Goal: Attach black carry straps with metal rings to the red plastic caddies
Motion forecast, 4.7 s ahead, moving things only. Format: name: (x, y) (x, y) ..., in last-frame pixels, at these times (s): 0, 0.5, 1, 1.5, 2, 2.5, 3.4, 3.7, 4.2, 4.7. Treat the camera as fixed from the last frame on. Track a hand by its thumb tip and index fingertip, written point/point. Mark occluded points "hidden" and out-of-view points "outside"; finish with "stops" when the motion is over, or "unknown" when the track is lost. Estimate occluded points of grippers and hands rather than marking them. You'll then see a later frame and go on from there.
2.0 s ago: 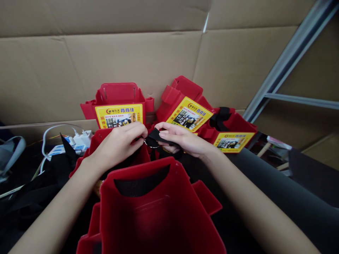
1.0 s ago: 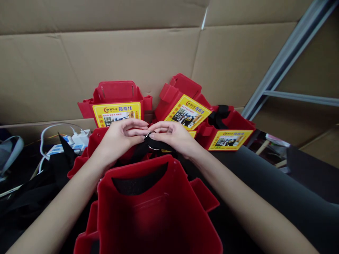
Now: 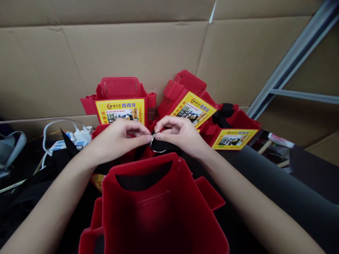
black strap with metal rings: (158, 145) (160, 143) (162, 134) (163, 135) (161, 135) (161, 133) (159, 138) (158, 136) (157, 136) (159, 133)
left hand: (152, 135)/(153, 139) (155, 136)/(154, 137) (123, 113)/(121, 116) (119, 125)/(116, 130) (162, 135)/(166, 132) (160, 139)/(150, 138) (159, 143)/(154, 149) (156, 140)/(148, 146) (151, 139)/(145, 137) (150, 133)/(141, 129)
right hand: (155, 135)/(158, 131) (157, 134)/(156, 132) (166, 131)/(170, 133) (173, 129)/(169, 130) (165, 134)/(159, 122) (159, 138)/(151, 128) (155, 148)/(153, 134) (154, 146)/(152, 131) (157, 136)/(154, 132) (159, 130)/(158, 128)

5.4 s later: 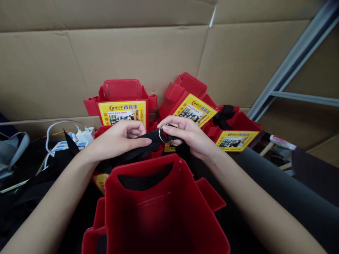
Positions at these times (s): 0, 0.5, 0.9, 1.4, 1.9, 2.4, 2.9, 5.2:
red plastic caddy with yellow label: (156, 207) (156, 207) (156, 207) (156, 207) (156, 207) (156, 207) (156, 207) (160, 247)
black strap with metal rings: (160, 136) (158, 132) (158, 135) (152, 131) (142, 114) (155, 112) (160, 129) (148, 201)
left hand: (153, 141)/(144, 139) (160, 141)/(146, 139) (159, 140)/(154, 135) (147, 135)/(145, 130) (120, 112)/(120, 117) (118, 118)/(117, 125) (152, 126)/(159, 122) (108, 199)/(124, 191)
right hand: (161, 128)/(158, 129) (156, 137)/(153, 128) (158, 137)/(152, 126) (169, 131)/(163, 123) (191, 123)/(185, 111) (233, 86)/(236, 78) (172, 116)/(163, 110) (174, 191)/(163, 190)

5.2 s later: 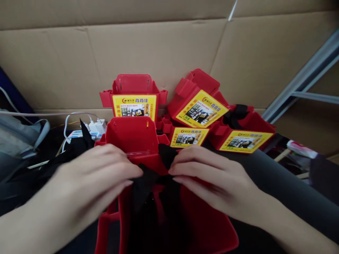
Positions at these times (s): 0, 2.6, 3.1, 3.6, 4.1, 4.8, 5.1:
red plastic caddy with yellow label: (167, 215) (278, 158) (265, 151) (266, 148) stops
black strap with metal rings: (156, 182) (256, 134) stops
left hand: (123, 176)/(136, 171) (133, 228)/(153, 223) (134, 233)/(157, 221) (141, 220)/(157, 192) (142, 219)/(156, 191) (132, 204)/(147, 205) (86, 140)/(73, 127)
right hand: (181, 176)/(171, 174) (327, 175)/(315, 172) (309, 166)/(297, 162) (168, 206)/(160, 176) (163, 196)/(155, 176) (165, 194)/(156, 176) (170, 187)/(165, 160)

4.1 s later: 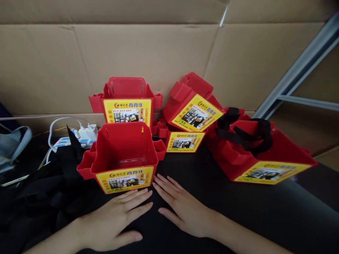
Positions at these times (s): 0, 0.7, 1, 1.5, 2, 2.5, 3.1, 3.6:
red plastic caddy with yellow label: (124, 157) (124, 157) (124, 157) (149, 163) (159, 175) (158, 175) (158, 178) (158, 178)
black webbing strap: hidden hidden hidden hidden hidden (62, 162) (153, 128) (183, 93)
left hand: (138, 239)/(154, 204) (127, 223)/(144, 223) (72, 153)/(55, 137) (106, 165)/(111, 155) (86, 173)/(95, 170) (76, 139)/(71, 151) (140, 129)/(148, 133) (148, 138)/(140, 145)
right hand: (161, 209)/(152, 186) (163, 207)/(153, 185) (168, 199)/(162, 169) (182, 182)/(178, 168) (194, 192)/(196, 196) (208, 187)/(202, 185) (182, 117)/(186, 118) (211, 99)/(222, 88)

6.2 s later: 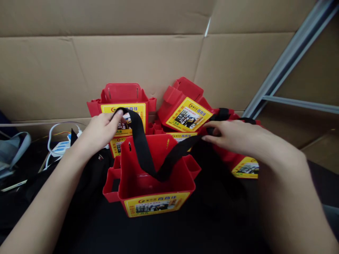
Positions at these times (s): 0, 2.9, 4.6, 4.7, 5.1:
red plastic caddy with yellow label: (153, 175) (137, 190) (127, 193) stops
black webbing strap: (159, 171) (269, 173) (171, 144) (166, 147) (167, 149)
left hand: (124, 112)/(123, 126) (127, 152)/(127, 155) (121, 153)/(122, 157) (122, 152)/(123, 154) (121, 153)/(121, 159)

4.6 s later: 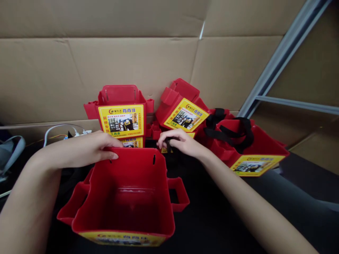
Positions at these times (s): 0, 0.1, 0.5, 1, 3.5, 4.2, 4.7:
red plastic caddy with yellow label: (126, 195) (126, 194) (126, 194) (133, 195) (142, 191) (142, 192) (142, 196)
black webbing strap: (169, 145) (165, 147) (166, 149) (163, 158) (132, 180) (119, 179) (130, 175)
left hand: (120, 155)/(120, 158) (120, 153)/(122, 156) (120, 154)/(120, 160) (123, 154)/(127, 154) (69, 180)/(49, 181) (108, 110)/(114, 104) (139, 141)/(139, 143)
right hand: (166, 144)/(160, 146) (160, 147)/(155, 150) (158, 150)/(156, 149) (160, 158)/(159, 157) (164, 164)/(160, 166) (162, 154)/(148, 142) (177, 161)/(160, 153)

